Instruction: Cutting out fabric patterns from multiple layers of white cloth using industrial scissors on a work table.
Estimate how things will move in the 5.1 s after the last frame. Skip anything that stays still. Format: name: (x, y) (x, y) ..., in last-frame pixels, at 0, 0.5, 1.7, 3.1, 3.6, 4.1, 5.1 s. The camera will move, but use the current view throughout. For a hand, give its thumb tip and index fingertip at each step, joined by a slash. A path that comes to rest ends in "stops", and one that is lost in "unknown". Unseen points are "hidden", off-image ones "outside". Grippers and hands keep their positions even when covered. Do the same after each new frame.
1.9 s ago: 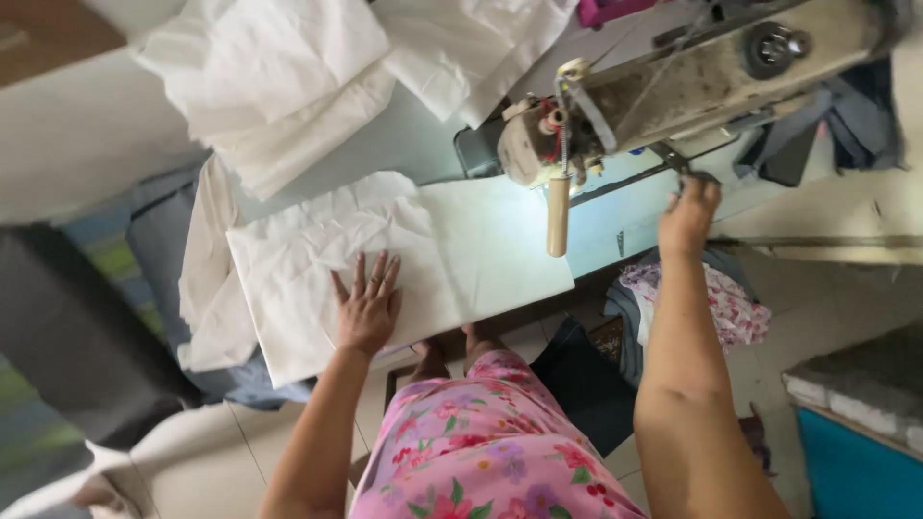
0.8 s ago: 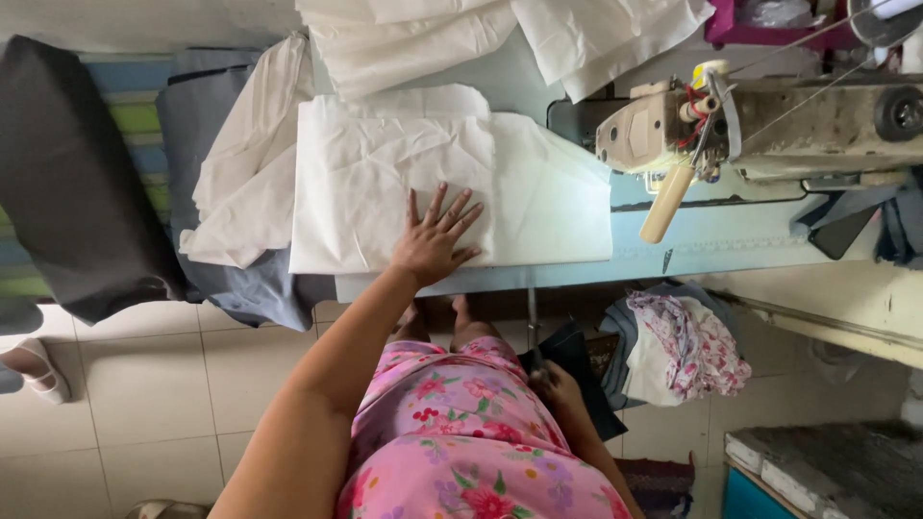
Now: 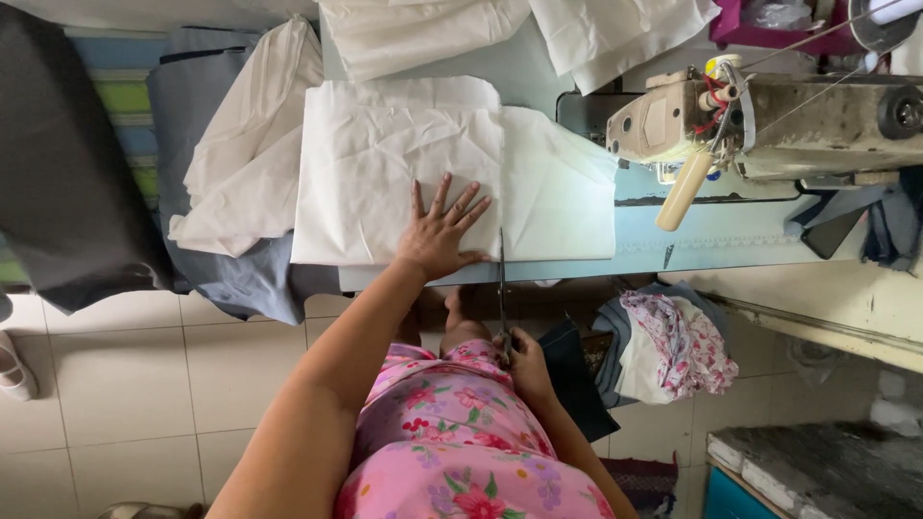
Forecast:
large metal tailor's scissors: (503, 306) (502, 286) (504, 224) (511, 173) (572, 295) (582, 293) (542, 265)
folded white cloth panel: (404, 176) (404, 176) (404, 176) (404, 176) (404, 176) (407, 181) (504, 168)
wide white cloth offcut: (558, 190) (558, 190) (558, 190) (558, 190) (572, 175) (600, 40) (600, 40)
left hand: (490, 258)/(490, 199) (487, 268)/(485, 199) (482, 269)/(475, 194) (489, 199)/(479, 150) (537, 157)/(545, 138) (467, 152)/(433, 122) (507, 269)/(533, 263)
right hand: (495, 347)/(495, 335) (489, 317)/(496, 330) (489, 246)/(497, 261) (499, 188)/(506, 210) (551, 336)/(561, 341) (567, 326)/(576, 339) (528, 300)/(540, 323)

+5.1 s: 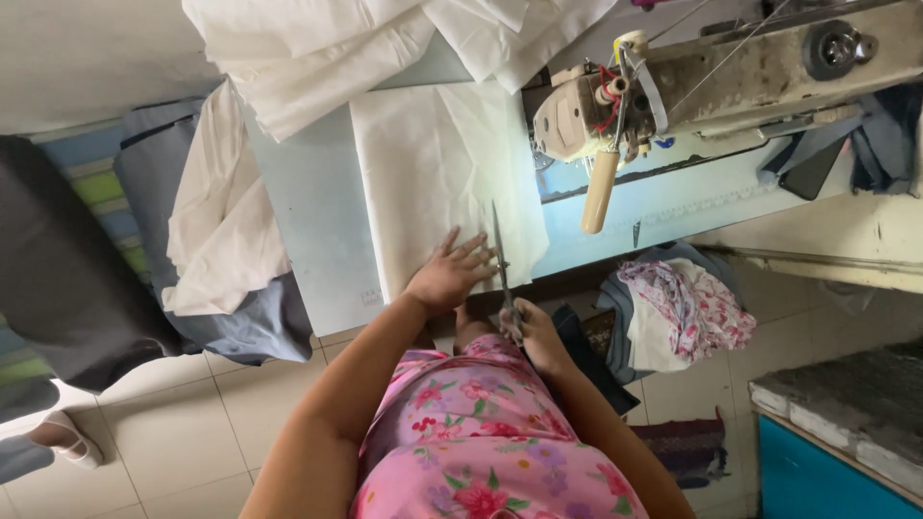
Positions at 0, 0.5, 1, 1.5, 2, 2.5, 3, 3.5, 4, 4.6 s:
large metal tailor's scissors: (503, 274) (519, 290) (531, 339) (500, 350) (501, 318) (499, 315) (498, 317) (499, 321) (495, 317) (496, 311)
left hand: (475, 281)/(498, 271) (473, 262)/(490, 234) (467, 267)/(506, 264) (471, 266)/(511, 267) (461, 250)/(499, 242) (488, 274)/(475, 222) (484, 270)/(477, 225) (487, 279)/(481, 228) (484, 281)/(478, 231) (485, 288)/(473, 233)
right hand: (495, 312)/(513, 331) (503, 323)/(510, 329) (526, 372)/(527, 383) (505, 391)/(515, 395) (497, 356)/(502, 364) (494, 352)/(501, 365) (495, 359)/(499, 362) (488, 360)/(500, 370) (486, 353)/(496, 363) (487, 345)/(496, 354)

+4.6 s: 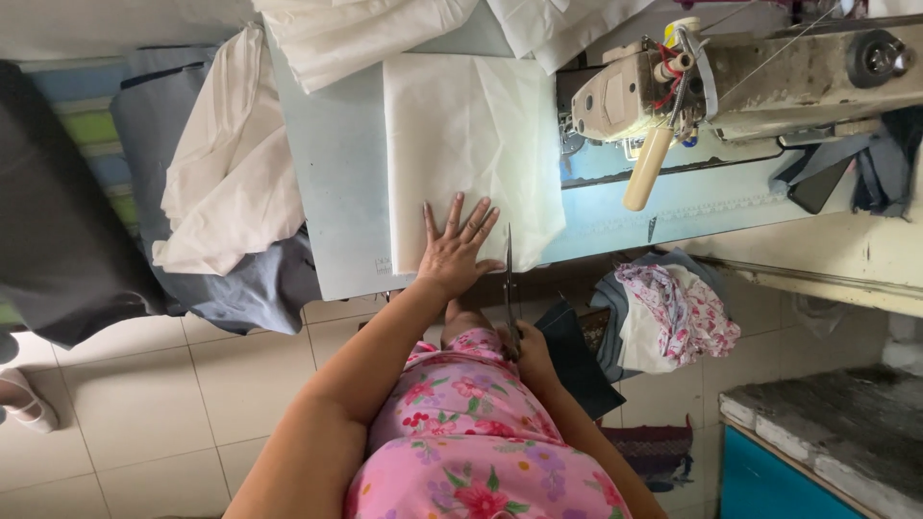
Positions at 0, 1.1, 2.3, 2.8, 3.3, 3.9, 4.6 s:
large metal tailor's scissors: (509, 293) (506, 269) (505, 261) (503, 252) (502, 245) (499, 227) (501, 222)
left hand: (505, 266)/(497, 209) (495, 253)/(484, 198) (482, 217)/(478, 204) (491, 218)/(480, 171) (492, 227)/(478, 177) (479, 185)/(469, 144) (493, 210)/(473, 153)
right hand: (497, 326)/(505, 335) (495, 293)/(500, 316) (494, 291)/(506, 314) (493, 276)/(502, 302) (497, 268)/(505, 289) (495, 252)/(499, 278) (492, 249)/(505, 270)

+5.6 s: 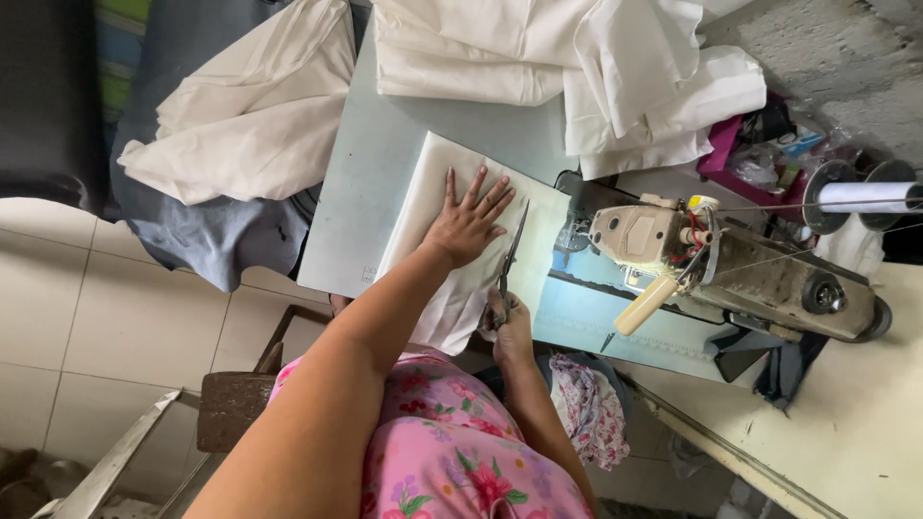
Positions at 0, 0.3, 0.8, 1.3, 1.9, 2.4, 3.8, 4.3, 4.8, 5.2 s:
large metal tailor's scissors: (506, 265) (508, 260) (512, 250) (515, 242) (520, 226) (524, 223) (463, 366) (498, 343) (479, 339) (488, 332)
folded white cloth panel: (459, 242) (459, 242) (459, 242) (459, 242) (459, 242) (459, 242) (482, 243) (494, 243) (487, 243) (484, 245)
left hand: (505, 229)/(515, 191) (500, 219)/(515, 186) (500, 220)/(515, 184) (499, 221)/(515, 184) (500, 220)/(513, 182) (500, 221)/(511, 182) (448, 285)/(458, 280) (453, 271)/(478, 246) (455, 262)/(480, 245) (484, 276)/(507, 251)
right hand: (491, 286)/(492, 311) (498, 279)/(492, 302) (504, 267)/(496, 291) (505, 253)/(499, 278) (516, 234)/(507, 262) (514, 235)/(509, 260) (454, 408)/(440, 394) (514, 387)/(482, 382) (480, 384)/(467, 386) (500, 368)/(473, 372)

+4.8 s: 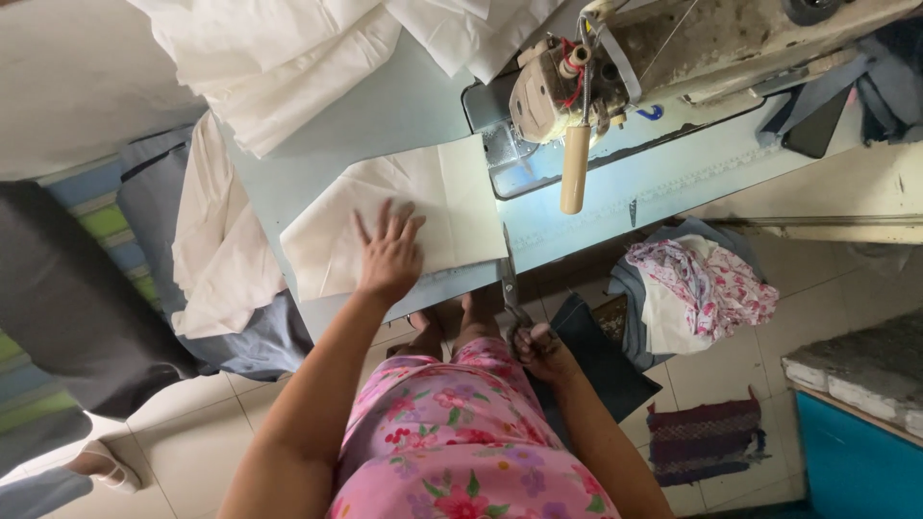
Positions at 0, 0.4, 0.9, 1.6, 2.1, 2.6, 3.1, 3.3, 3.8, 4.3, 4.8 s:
large metal tailor's scissors: (511, 288) (504, 280) (505, 282) (496, 287) (504, 283) (503, 277) (505, 260) (506, 249) (631, 248) (699, 187) (686, 157)
folded white cloth panel: (399, 216) (399, 219) (399, 225) (396, 229) (397, 229) (400, 239) (405, 248) (405, 252) (306, 244) outside (298, 32)
left hand: (417, 244)/(428, 215) (453, 238)/(454, 202) (454, 245)/(455, 207) (454, 246)/(453, 210) (454, 253)/(456, 217) (457, 263)/(461, 227) (458, 276)/(464, 239) (465, 292)/(467, 244) (339, 242)/(339, 230) outside outside
right hand: (536, 326)/(527, 336) (535, 304)/(515, 322) (545, 305)/(509, 322) (546, 332)/(507, 324) (536, 309)/(513, 325) (528, 301)/(507, 316) (532, 279)/(506, 298) (540, 265)/(507, 287) (638, 256)/(630, 258) (666, 217)/(674, 238) (660, 180)/(695, 191)

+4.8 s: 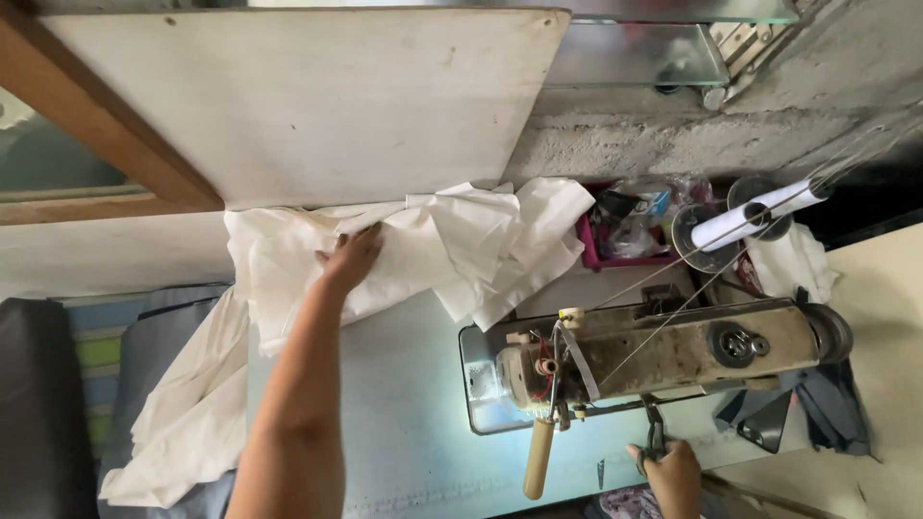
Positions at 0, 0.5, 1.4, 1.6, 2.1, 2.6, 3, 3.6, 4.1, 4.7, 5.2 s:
folded white cloth panel: (339, 267) (317, 259) stops
loose white cloth sheet: (185, 411) (215, 362) (229, 389) (223, 386) (208, 395) (231, 384) (206, 393) (284, 370) (288, 387) (306, 402) (344, 375)
left hand: (374, 242)/(374, 228) (154, 406)/(126, 400) (242, 428)/(244, 438) (209, 412)/(195, 391) (105, 413)/(49, 421) (192, 493)/(182, 495) (146, 485)/(143, 495) (373, 450)/(380, 430) (200, 442)/(215, 409) (219, 501)/(226, 470) (253, 379)/(277, 352)

